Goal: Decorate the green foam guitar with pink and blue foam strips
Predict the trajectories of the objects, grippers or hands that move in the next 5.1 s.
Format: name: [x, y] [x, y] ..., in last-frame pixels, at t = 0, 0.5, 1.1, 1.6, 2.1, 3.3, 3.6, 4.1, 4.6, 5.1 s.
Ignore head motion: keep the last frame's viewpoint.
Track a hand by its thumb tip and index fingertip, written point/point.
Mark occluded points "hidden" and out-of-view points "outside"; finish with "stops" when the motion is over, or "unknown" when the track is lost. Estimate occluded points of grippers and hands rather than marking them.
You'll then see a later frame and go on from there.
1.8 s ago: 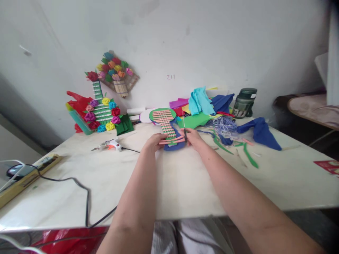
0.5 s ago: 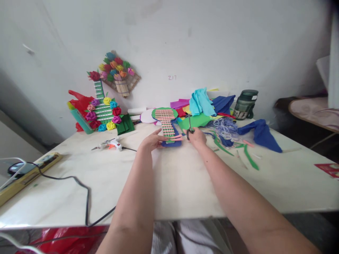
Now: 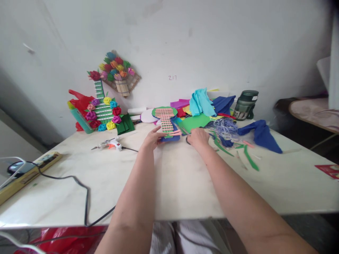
black-handled scissors: [188, 135] [197, 138] [197, 138] [197, 138] [197, 138] [195, 134] [194, 125] [185, 143] [184, 143] [181, 140]
left hand: [167, 135]/[161, 126] [167, 136]/[164, 123] [169, 136]/[168, 128] [170, 137]/[165, 124] [173, 137]/[172, 129] [167, 135]/[167, 132] [166, 134]/[166, 132] [164, 133]/[163, 130] stops
right hand: [188, 135]/[191, 135] [176, 136]/[177, 137] [176, 138]/[176, 137] [176, 137]/[176, 136] [176, 137]/[177, 135] [196, 137]/[197, 136] [191, 130]/[193, 126] [188, 148]/[186, 146] [186, 148]/[183, 146] [186, 144]/[180, 140]

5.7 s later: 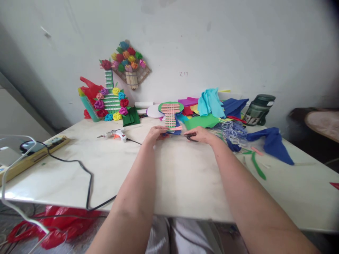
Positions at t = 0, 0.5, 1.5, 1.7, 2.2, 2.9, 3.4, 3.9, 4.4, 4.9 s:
right hand: [189, 139]/[183, 136] [190, 139]/[184, 135] [189, 136]/[185, 131] [190, 136]/[186, 131] [190, 136]/[187, 131] [189, 137]/[187, 132] [194, 137]/[191, 132] [192, 139]/[187, 134] stops

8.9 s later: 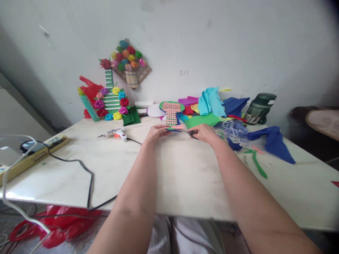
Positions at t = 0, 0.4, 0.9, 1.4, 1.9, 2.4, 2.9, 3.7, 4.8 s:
green and blue foam guitar with pink strips: [171, 115] [171, 115] [171, 116] [173, 115] [174, 114] [177, 116] [179, 116] [171, 116] [151, 121]
black-handled scissors: [189, 132] [190, 132] [198, 132] [196, 129] [191, 129] [189, 130] [191, 130] [190, 124] [192, 130]
left hand: [167, 130]/[169, 127] [166, 131]/[168, 127] [167, 132]/[169, 127] [170, 130]/[167, 120] [175, 128]/[159, 119] [179, 129]/[178, 128] [181, 126]/[181, 126] [169, 122]/[170, 120] [171, 124]/[172, 128]
right hand: [192, 135]/[188, 131] [193, 134]/[190, 130] [200, 136]/[198, 132] [191, 128]/[193, 127] [183, 124]/[189, 126] [182, 127]/[185, 127] [185, 128]/[188, 125] [180, 127]/[186, 122] [186, 128]/[190, 124]

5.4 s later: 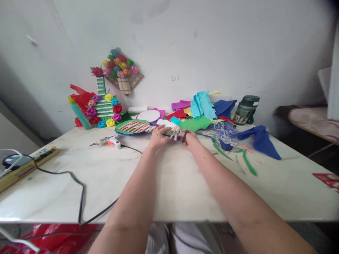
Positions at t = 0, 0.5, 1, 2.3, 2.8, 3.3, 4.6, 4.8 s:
black-handled scissors: [185, 134] [186, 134] [186, 134] [193, 126] [191, 131] [187, 139] stops
left hand: [170, 139]/[172, 131] [175, 139]/[174, 135] [174, 136]/[174, 134] [171, 132]/[171, 133] [163, 130]/[163, 132] [161, 130]/[161, 133] [162, 133]/[163, 135] [163, 134]/[163, 136]
right hand: [179, 135]/[182, 130] [181, 136]/[182, 131] [179, 135]/[182, 131] [185, 123]/[190, 122] [189, 138]/[187, 132] [191, 147]/[185, 139] [187, 147]/[183, 139] [187, 147]/[183, 140]

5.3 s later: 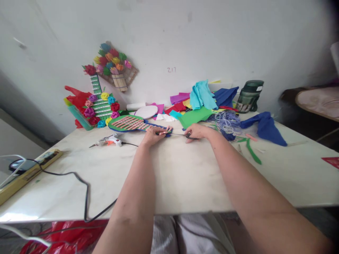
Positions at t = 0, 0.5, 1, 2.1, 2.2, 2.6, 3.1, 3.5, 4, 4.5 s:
right hand: [186, 143]/[184, 138] [188, 142]/[186, 137] [187, 142]/[185, 136] [189, 143]/[187, 135] [189, 144]/[186, 136] [186, 142]/[182, 138] [184, 140]/[181, 137] [184, 141]/[181, 136] [191, 138]/[188, 135] [193, 139]/[190, 137]

